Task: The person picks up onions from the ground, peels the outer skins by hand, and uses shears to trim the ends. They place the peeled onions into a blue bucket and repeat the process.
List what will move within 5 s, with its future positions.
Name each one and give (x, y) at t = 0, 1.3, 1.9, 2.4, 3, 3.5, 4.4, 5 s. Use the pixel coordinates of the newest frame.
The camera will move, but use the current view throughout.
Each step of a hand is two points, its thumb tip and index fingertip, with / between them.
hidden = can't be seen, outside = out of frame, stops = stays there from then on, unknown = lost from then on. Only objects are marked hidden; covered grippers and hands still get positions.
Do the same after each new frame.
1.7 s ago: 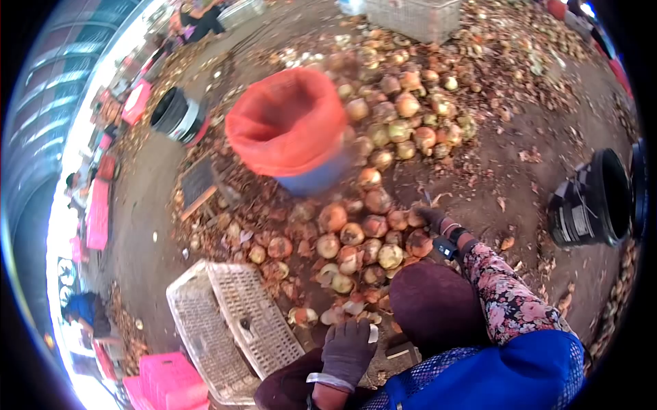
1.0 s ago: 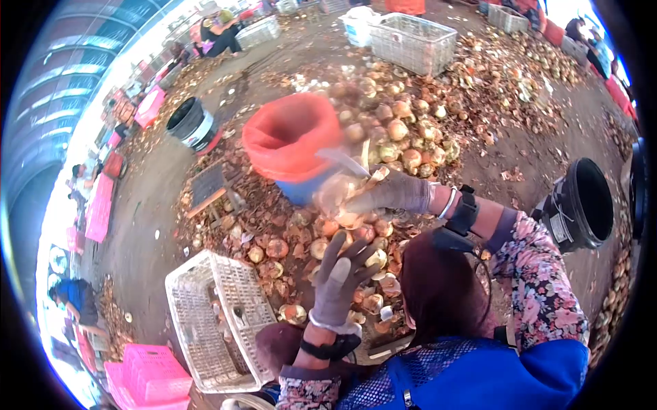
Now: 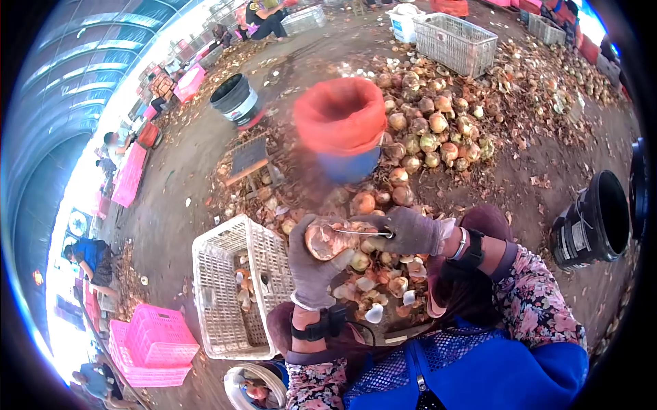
small knife: (363, 233) (369, 233) (366, 227) (395, 178) (428, 166) (375, 198) (359, 236) (360, 223)
onion: (327, 238) (350, 253) (350, 256) (364, 246) (331, 244) (350, 229) (346, 243) (356, 253)
left hand: (356, 252)/(314, 217) (329, 248)/(341, 236) (330, 248)/(343, 231) (343, 246)/(356, 228) (300, 249)/(334, 225) (327, 240)/(338, 210) (372, 246)/(327, 226) (346, 260)/(367, 232)
right hand: (373, 242)/(354, 214) (375, 225)/(357, 219) (383, 255)/(381, 250) (378, 207)/(377, 219) (410, 175)/(402, 184) (376, 221)/(369, 238) (369, 243)/(352, 223) (373, 245)/(375, 250)

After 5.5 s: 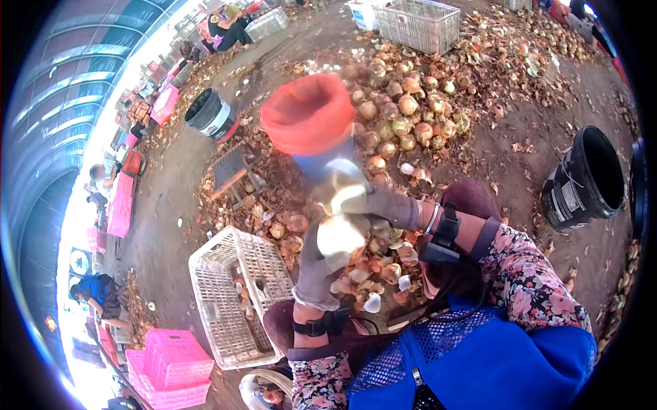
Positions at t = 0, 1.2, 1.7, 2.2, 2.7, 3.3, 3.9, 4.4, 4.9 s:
small knife: (349, 172) (367, 160) (378, 134) (349, 206) (342, 235) (356, 173) (347, 193) (352, 180) (356, 243)
onion: (340, 236) (335, 240) (341, 240) (323, 224) (325, 235) (321, 232) (329, 229) (309, 227) (278, 230)
left hand: (345, 253)/(332, 218) (355, 248)/(322, 223) (362, 249)/(328, 221) (341, 241)/(304, 212) (345, 235)/(318, 227) (345, 237)/(311, 217) (352, 233)/(319, 213) (323, 237)/(303, 216) (266, 243)/(277, 219)
right hand: (345, 204)/(357, 219) (357, 178)/(356, 159) (357, 179)/(354, 171) (348, 229)/(325, 200) (352, 231)/(329, 199) (350, 205)/(346, 200) (340, 220)/(335, 196) (341, 215)/(341, 210) (371, 255)/(360, 238)

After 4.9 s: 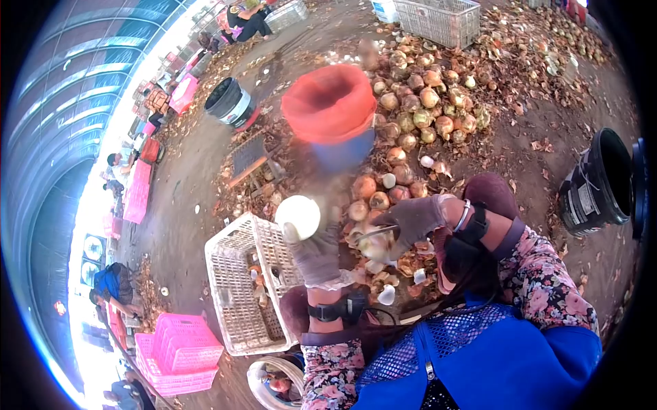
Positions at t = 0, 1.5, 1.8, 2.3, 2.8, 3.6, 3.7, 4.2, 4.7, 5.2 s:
small knife: (376, 232) (389, 153) (382, 168) (369, 193) (377, 180) (411, 188) (413, 187) (398, 210) (396, 188) hidden
onion: (298, 216) (315, 222) (338, 223) (347, 230) (336, 219) (339, 96) hidden hidden hidden hidden
onion: hidden hidden hidden hidden hidden (385, 201) (385, 201) (371, 201) (364, 179) (456, 119)
left hand: (286, 227)/(298, 204) (286, 226)/(325, 202) (318, 226)/(347, 208) (331, 230)/(352, 209) (310, 214)/(341, 204) (328, 165)/(342, 165) (347, 200)/(348, 199) (384, 230)/(370, 211) (367, 208)/(361, 200) (381, 188)/(360, 151)
right hand: (390, 244)/(379, 228) (386, 188)/(375, 166) (366, 227)/(354, 202) (368, 216)/(362, 202) (388, 204)/(379, 196) (426, 193)/(420, 181) (427, 191)/(419, 177) (428, 207)/(409, 200) (407, 194)/(392, 182) (414, 145)/(394, 154)

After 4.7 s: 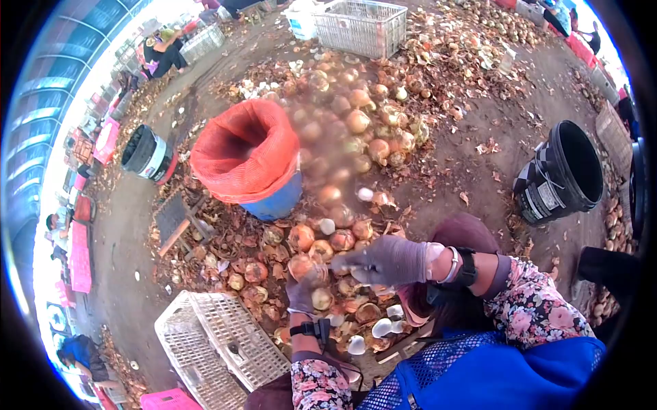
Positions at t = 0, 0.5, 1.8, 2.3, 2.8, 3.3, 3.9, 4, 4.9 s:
small knife: (344, 268) hidden (333, 312) (329, 303) (337, 310) (322, 305) (361, 282) (367, 276) (319, 320)
onion: (303, 268) (496, 400) outside outside outside outside outside outside hidden
left hand: (311, 273)/(302, 263) (330, 302)/(291, 254) (334, 350)/(273, 321) (341, 335)/(282, 316) (327, 349)/(305, 319) (308, 375)/(309, 322) (326, 391)/(341, 332) (307, 373)/(323, 323) (276, 373)/(292, 318)
right hand: (359, 274)/(338, 260) (365, 238)/(337, 246) (346, 313)/(307, 302) (351, 310)/(339, 305) (357, 314)/(336, 309) (338, 315)/(319, 308) (345, 330)/(324, 304) (345, 312)/(333, 297) (339, 343)/(323, 337)

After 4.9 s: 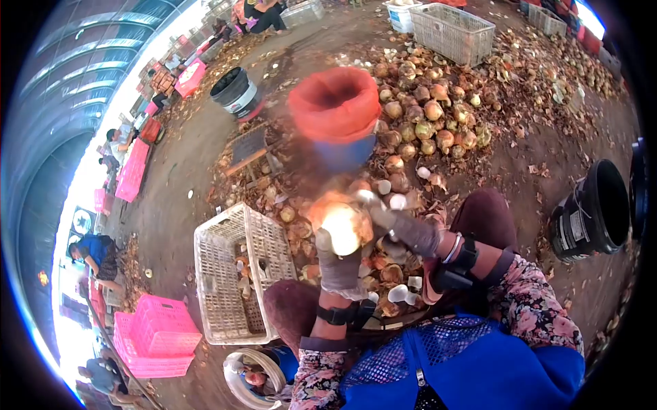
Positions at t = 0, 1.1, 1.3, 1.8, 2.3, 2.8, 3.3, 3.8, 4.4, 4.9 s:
small knife: (368, 198) (368, 226) (366, 228) (372, 215) (378, 202) (376, 218) (400, 189) (372, 218) (385, 204) (375, 213)
onion: (341, 225) (350, 225) (351, 227) (356, 232) (358, 232) (367, 227) (365, 227) (368, 228) (365, 224) (368, 230)
left hand: (317, 236)/(344, 207) (357, 234)/(339, 208) (363, 235)/(329, 212) (361, 238)/(339, 213) (351, 248)/(350, 215) (366, 232)/(368, 216) (374, 237)/(354, 217) (382, 236)/(359, 216) (375, 231)/(351, 206) (372, 236)/(362, 215)
right hand: (378, 210)/(362, 225) (376, 232)/(364, 197) (372, 235)/(362, 210) (367, 235)/(354, 214) (386, 233)/(377, 229) (379, 223)/(376, 202) (403, 200)/(397, 176) (379, 228)/(371, 211) (383, 225)/(370, 192) (377, 225)/(366, 199)

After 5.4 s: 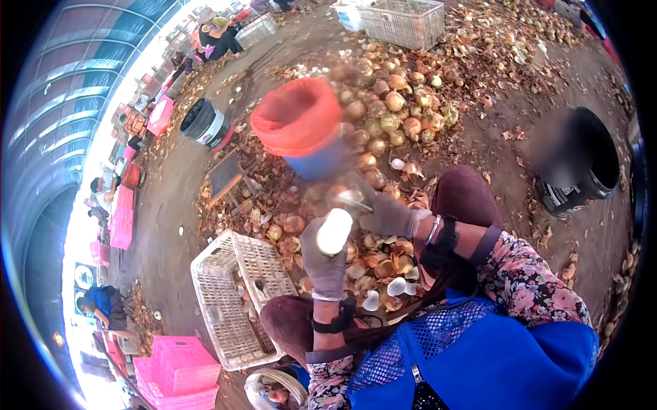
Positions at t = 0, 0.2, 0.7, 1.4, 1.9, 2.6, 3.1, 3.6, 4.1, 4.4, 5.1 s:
small knife: (354, 203) (343, 217) (353, 191) (358, 184) (397, 148) (369, 226) (343, 203) (361, 195) (348, 228) stops
onion: (334, 232) (338, 236) (340, 232) (329, 227) (306, 239) (283, 243) (311, 236) (304, 236) (312, 232) (314, 234) (331, 233)
left hand: (345, 237)/(321, 221) (345, 237)/(326, 222) (359, 237)/(329, 220) (343, 233)/(316, 226) (312, 246)/(291, 228) (264, 253)/(279, 230) (284, 243)/(309, 218) (282, 242)/(304, 221) (325, 241)/(300, 226) (331, 241)/(299, 228) (319, 244)/(331, 226)
right hand: (354, 217)/(344, 182) (357, 229)/(336, 202) (359, 222)/(346, 216) (347, 211)/(346, 213) (379, 172)/(374, 173) (384, 238)/(384, 232) (337, 227)/(337, 231) (355, 212)/(351, 199) (346, 235)/(333, 217) (352, 233)/(339, 221) (358, 253)/(367, 256)

